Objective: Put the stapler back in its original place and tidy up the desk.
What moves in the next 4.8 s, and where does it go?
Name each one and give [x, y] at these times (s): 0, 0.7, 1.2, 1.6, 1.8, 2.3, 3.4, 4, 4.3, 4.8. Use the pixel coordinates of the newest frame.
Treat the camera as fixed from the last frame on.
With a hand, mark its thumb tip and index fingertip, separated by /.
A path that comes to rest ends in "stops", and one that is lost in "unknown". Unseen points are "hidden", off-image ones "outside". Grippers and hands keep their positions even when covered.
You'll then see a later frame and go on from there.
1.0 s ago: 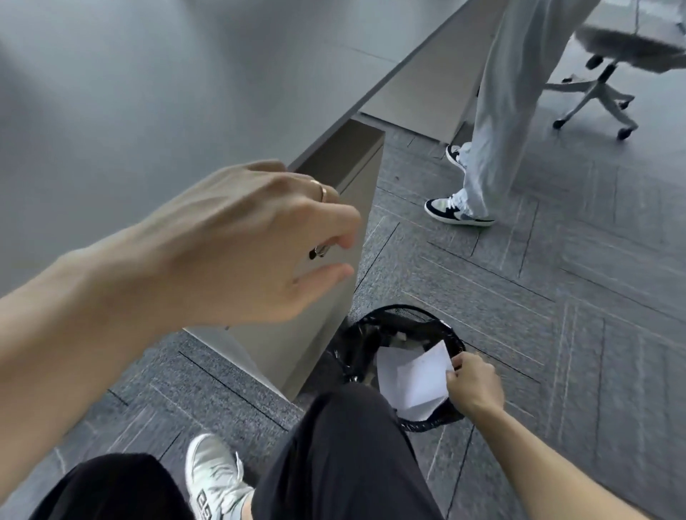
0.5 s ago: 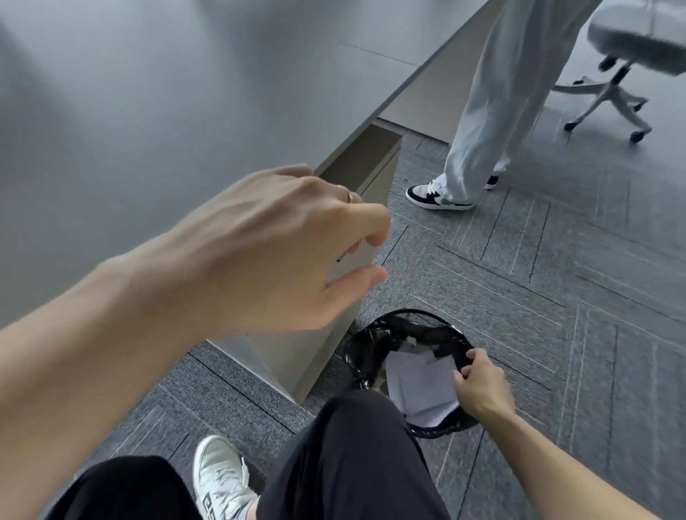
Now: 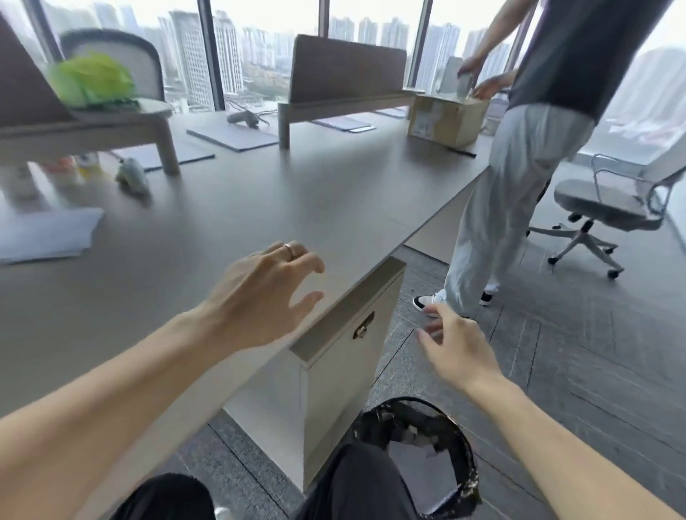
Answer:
left hand: [324, 291]/[324, 269] outside outside outside outside outside outside outside outside outside
right hand: [415, 329]/[422, 309] outside outside outside outside outside outside outside outside outside

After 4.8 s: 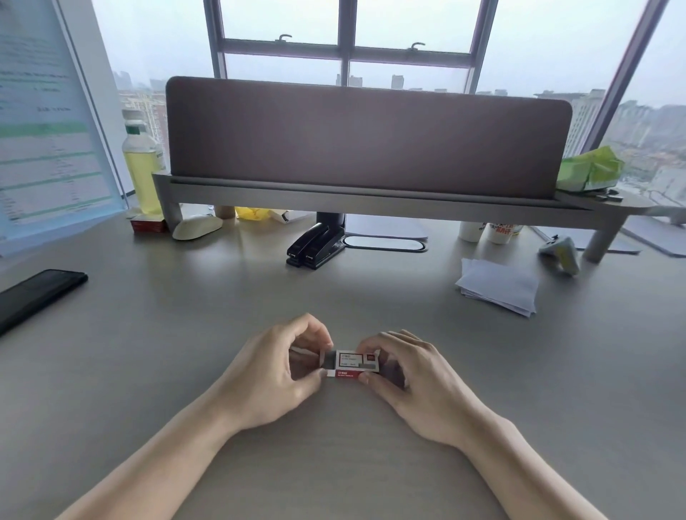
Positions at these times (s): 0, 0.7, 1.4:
left hand: [322, 372]/[329, 348] [333, 375]/[336, 362] [338, 353]/[334, 333]
right hand: [361, 375]/[358, 360] [361, 374]/[360, 357] [405, 339]/[402, 310]

